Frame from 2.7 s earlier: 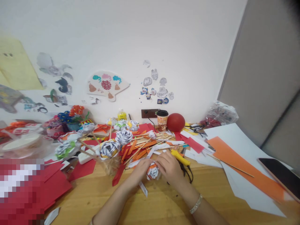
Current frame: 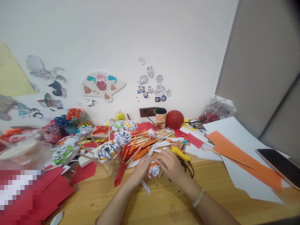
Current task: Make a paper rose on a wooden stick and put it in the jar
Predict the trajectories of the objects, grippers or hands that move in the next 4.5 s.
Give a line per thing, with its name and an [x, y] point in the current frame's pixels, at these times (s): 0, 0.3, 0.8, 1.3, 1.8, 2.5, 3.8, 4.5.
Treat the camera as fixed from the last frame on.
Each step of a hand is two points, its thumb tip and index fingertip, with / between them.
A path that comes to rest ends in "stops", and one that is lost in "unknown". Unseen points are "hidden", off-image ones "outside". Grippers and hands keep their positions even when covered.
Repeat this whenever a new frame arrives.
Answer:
white and orange paper rose: [154, 169] [154, 170] [153, 170] [153, 169] [153, 169] [152, 163] [149, 155] [152, 154]
left hand: [150, 162]/[156, 160] [150, 160]/[156, 160] [152, 159]/[157, 159] [151, 158]/[157, 161] [151, 158]/[156, 159] [150, 155]/[156, 152] [144, 151]/[147, 145] [145, 150]/[149, 149]
right hand: [157, 160]/[158, 164] [156, 159]/[157, 164] [156, 161]/[157, 163] [156, 160]/[158, 162] [157, 160]/[159, 163] [163, 152]/[162, 153] [174, 160]/[168, 160] [204, 160]/[188, 166]

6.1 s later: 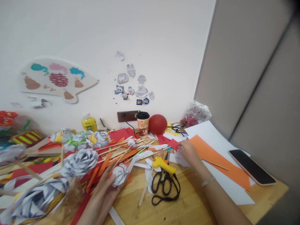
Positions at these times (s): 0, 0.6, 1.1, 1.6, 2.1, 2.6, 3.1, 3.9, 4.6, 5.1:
white and orange paper rose: [120, 174] [116, 174] [116, 178] [111, 178] [110, 177] [115, 178] [114, 178] [125, 183] [130, 183] [129, 184]
wooden stick: hidden hidden hidden hidden [147, 145] [127, 218] [133, 207] stops
yellow hot glue gun: [164, 165] [164, 165] [164, 165] [164, 165] [164, 165] [164, 165] [166, 159] [170, 152] [166, 180] [169, 181]
left hand: [117, 174]/[116, 161] [111, 173]/[113, 165] [111, 175]/[117, 170] [107, 176]/[111, 171] [105, 174]/[108, 172] [108, 176]/[112, 173] [107, 176]/[111, 174] [126, 191]/[129, 173] [130, 196]/[131, 172] [129, 198]/[129, 173]
right hand: [180, 146]/[178, 146] [142, 148]/[144, 146] [147, 140]/[145, 140] [137, 151]/[137, 153] [145, 148]/[142, 150] [128, 224]/outside unknown

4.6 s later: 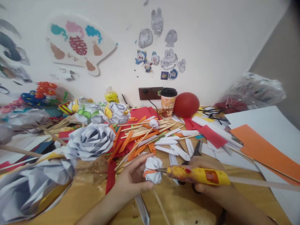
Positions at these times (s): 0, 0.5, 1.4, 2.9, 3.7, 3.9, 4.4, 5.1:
white and orange paper rose: [153, 170] [152, 172] [153, 176] [152, 175] [147, 168] [143, 165] [140, 161] [144, 168]
wooden stick: [161, 205] [161, 205] [161, 205] [161, 205] [156, 196] [166, 167] [181, 157] [183, 164]
yellow hot glue gun: [199, 176] [206, 180] [209, 186] hidden [199, 153] stops
left hand: [153, 187]/[153, 156] [151, 189]/[151, 157] [152, 194]/[152, 162] [150, 193]/[150, 161] [149, 180]/[145, 156] [145, 177]/[141, 152] [142, 175]/[136, 149] [145, 184]/[142, 154]
right hand: [195, 188]/[189, 179] [201, 196]/[191, 180] [201, 202]/[195, 189] unknown

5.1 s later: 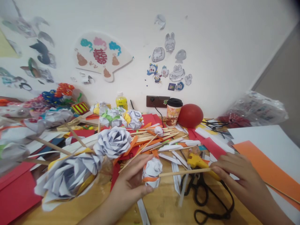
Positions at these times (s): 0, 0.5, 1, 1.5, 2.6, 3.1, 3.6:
left hand: [152, 188]/[150, 159] [153, 182]/[152, 157] stops
right hand: [212, 168]/[213, 175] [212, 169]/[213, 173] [210, 170]/[212, 172] [207, 173]/[208, 176] [201, 200]/[188, 214] outside outside

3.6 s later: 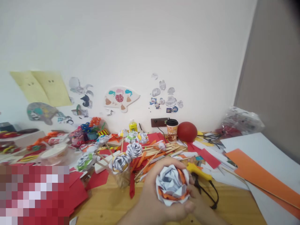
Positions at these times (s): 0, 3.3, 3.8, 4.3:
white and orange paper rose: [172, 185] hidden [84, 117] [113, 139]
wooden stick: hidden hidden [98, 154] [113, 157]
right hand: [179, 194]/[177, 207] [139, 211]/[130, 200] [171, 206]/[169, 215] [166, 198]/[167, 208]

